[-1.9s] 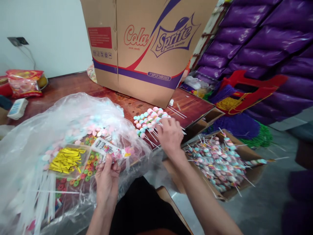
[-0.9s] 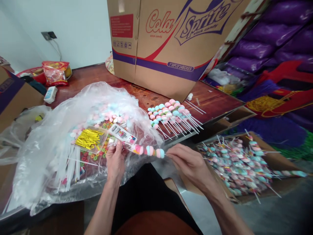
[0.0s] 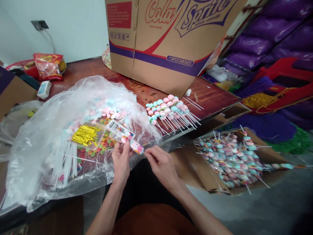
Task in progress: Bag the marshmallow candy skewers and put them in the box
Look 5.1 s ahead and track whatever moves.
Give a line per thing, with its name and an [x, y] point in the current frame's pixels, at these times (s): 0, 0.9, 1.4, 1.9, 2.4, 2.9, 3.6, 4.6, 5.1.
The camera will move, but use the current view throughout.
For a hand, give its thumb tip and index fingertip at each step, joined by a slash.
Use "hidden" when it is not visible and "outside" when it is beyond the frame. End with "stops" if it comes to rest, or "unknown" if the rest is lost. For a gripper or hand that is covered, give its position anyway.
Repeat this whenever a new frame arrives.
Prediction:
pastel marshmallow skewer: [131, 144] [105, 144] [48, 162] [64, 150] [106, 140] [113, 140] [121, 138] [145, 169] [193, 161]
clear printed candy bag: [130, 143] [107, 145] [49, 163] [64, 152] [106, 141] [113, 141] [121, 139] [145, 167] [192, 162]
gold twist tie: hidden hidden hidden [88, 133] [97, 154] [111, 155] [122, 153] hidden hidden
left hand: [128, 141]/[128, 141] [117, 150]/[123, 148] [61, 170]/[66, 173] [69, 162]/[74, 166] [103, 155]/[103, 155] [110, 152]/[108, 159] [120, 150]/[120, 157] [131, 147]/[139, 152] [196, 167]/[189, 180]
right hand: [147, 152]/[144, 157] [123, 156]/[126, 164] [92, 142]/[92, 144] [93, 137]/[92, 141] [102, 156]/[112, 159] [114, 153]/[117, 157] [122, 149]/[124, 156] [147, 150]/[147, 154] [197, 171]/[191, 175]

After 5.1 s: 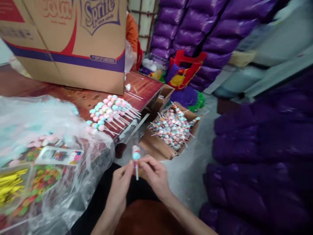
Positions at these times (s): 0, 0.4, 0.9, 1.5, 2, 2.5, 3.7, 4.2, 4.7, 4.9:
pastel marshmallow skewer: [136, 154] [140, 146] hidden hidden hidden hidden hidden hidden hidden hidden
clear printed candy bag: [136, 155] [141, 147] hidden hidden hidden hidden hidden hidden hidden hidden
pastel marshmallow skewer: hidden hidden hidden hidden hidden hidden [86, 164] [75, 170] [65, 172] [64, 175]
clear printed candy bag: hidden hidden [62, 156] [62, 164] [71, 170] [76, 163] [57, 170] [67, 171] [64, 173] [62, 177]
left hand: [136, 161]/[139, 172] [146, 158]/[148, 163] [69, 158]/[71, 158] [65, 170]/[66, 172] [63, 170]/[70, 172] [59, 167]/[63, 172] [37, 176]/[47, 177] [52, 175]/[62, 174] [59, 172]/[65, 170] [60, 175]/[69, 170]
right hand: [140, 162]/[138, 168] [146, 165]/[147, 171] [148, 140]/[147, 141] [76, 163]/[77, 165] [82, 160]/[92, 168] [98, 141]/[103, 150] [109, 162]/[105, 167] [99, 169]/[97, 175] [90, 175]/[87, 181] [91, 180]/[95, 187]

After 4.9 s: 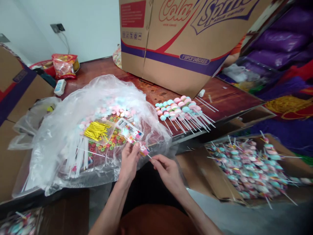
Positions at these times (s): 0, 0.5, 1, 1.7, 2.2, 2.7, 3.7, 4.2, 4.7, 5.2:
pastel marshmallow skewer: [134, 143] [112, 140] [62, 149] [78, 141] [103, 138] [117, 138] [135, 132] [183, 153] [216, 173] hidden
clear printed candy bag: [135, 144] [114, 141] [63, 150] [78, 142] [103, 139] [117, 139] [135, 134] [182, 154] [216, 173] hidden
gold twist tie: hidden hidden hidden [92, 141] [97, 153] [117, 156] hidden hidden hidden hidden
left hand: [137, 141]/[138, 141] [123, 148]/[127, 146] [73, 162]/[77, 163] [81, 152]/[85, 155] [102, 153]/[103, 151] [117, 153]/[116, 157] [139, 148]/[136, 149] [185, 162]/[184, 169] [157, 141]/[158, 139] [132, 131]/[129, 127]
right hand: [151, 159]/[151, 166] [127, 154]/[129, 162] [99, 133]/[99, 135] [94, 141]/[95, 144] [105, 151]/[109, 155] [119, 153]/[121, 157] [138, 150]/[137, 152] [189, 162]/[183, 165] [226, 169]/[226, 175] [166, 150]/[162, 150]

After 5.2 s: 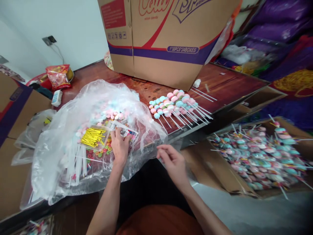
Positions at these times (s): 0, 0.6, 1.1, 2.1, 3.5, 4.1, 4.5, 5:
pastel marshmallow skewer: hidden hidden hidden hidden [149, 146] [148, 149] [146, 149] [140, 148]
clear printed candy bag: [124, 131] [125, 135] [129, 146] [141, 140] [127, 142] [127, 143] [125, 144] [130, 145]
left hand: [127, 134]/[124, 130] [128, 145]/[127, 140] [129, 142]/[127, 143] [134, 136]/[133, 140] [121, 137]/[122, 140] [122, 139]/[123, 142] [121, 138]/[123, 142] [125, 140]/[128, 142]
right hand: [160, 150]/[157, 149] [128, 140]/[129, 142] [136, 144]/[142, 152] [155, 134]/[161, 147] [169, 152]/[167, 158] [168, 156]/[167, 162] [166, 155]/[165, 159] [161, 155]/[159, 159]

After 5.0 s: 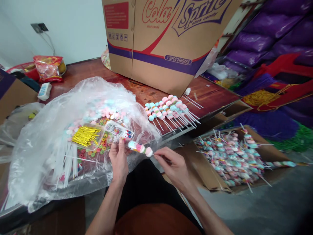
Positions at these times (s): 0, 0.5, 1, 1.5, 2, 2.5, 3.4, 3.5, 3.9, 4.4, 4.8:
pastel marshmallow skewer: [137, 148] [134, 146] [130, 143] [126, 139] [116, 139] [82, 150] [60, 148] [61, 148] [60, 148] [72, 145] [94, 140]
clear printed candy bag: [127, 144] [130, 144] [129, 143] [127, 140] [118, 141] [83, 151] [60, 149] [61, 149] [61, 149] [73, 146] [95, 141]
gold twist tie: hidden hidden hidden hidden hidden hidden hidden hidden [87, 134] [75, 158] [94, 154]
left hand: [123, 139]/[125, 142] [130, 141]/[131, 141] [130, 140]/[132, 141] [130, 143]/[133, 142] [126, 147]/[132, 146] [90, 161]/[98, 154] [66, 162]/[70, 164] [67, 162]/[71, 163] [70, 162]/[68, 163] [77, 159]/[76, 160] [93, 155]/[95, 157]
right hand: [157, 155]/[155, 158] [150, 156]/[144, 159] [146, 155]/[137, 152] [141, 161]/[144, 173] [128, 157]/[131, 168] [98, 162]/[103, 175] [91, 134]/[89, 134] [91, 134]/[89, 135] [89, 133]/[89, 135] [85, 152]/[86, 156] [97, 153]/[100, 156]

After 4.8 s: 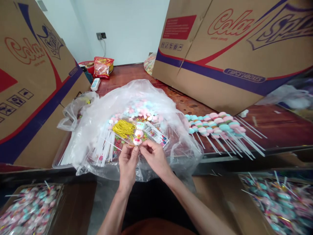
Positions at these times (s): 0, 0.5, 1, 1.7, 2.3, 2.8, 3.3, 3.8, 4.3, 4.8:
pastel marshmallow skewer: [139, 134] [149, 138] [161, 140] [170, 140] [217, 168] hidden hidden hidden hidden hidden
clear printed candy bag: [139, 135] [149, 140] [161, 141] [170, 141] [218, 170] hidden hidden hidden hidden hidden
gold twist tie: [136, 146] [147, 155] [156, 152] hidden hidden hidden hidden hidden hidden hidden
clear printed candy bag: hidden hidden hidden hidden hidden [163, 132] [159, 135] [168, 142] [176, 149] [169, 142]
left hand: [138, 147]/[136, 150] [148, 152]/[145, 155] [158, 153]/[155, 151] [168, 157]/[167, 157] [232, 187]/[224, 189] [177, 144]/[176, 140] [163, 137]/[160, 139] [170, 147]/[168, 149] [173, 145]/[166, 148] [167, 137]/[162, 142]
right hand: [139, 147]/[140, 151] [148, 151]/[152, 156] [156, 151]/[162, 157] [177, 161]/[170, 159] [243, 190]/[231, 193] [278, 203]/[274, 211] [177, 151]/[176, 146] [179, 148]/[180, 155] [188, 150]/[192, 165] [208, 134]/[208, 133]

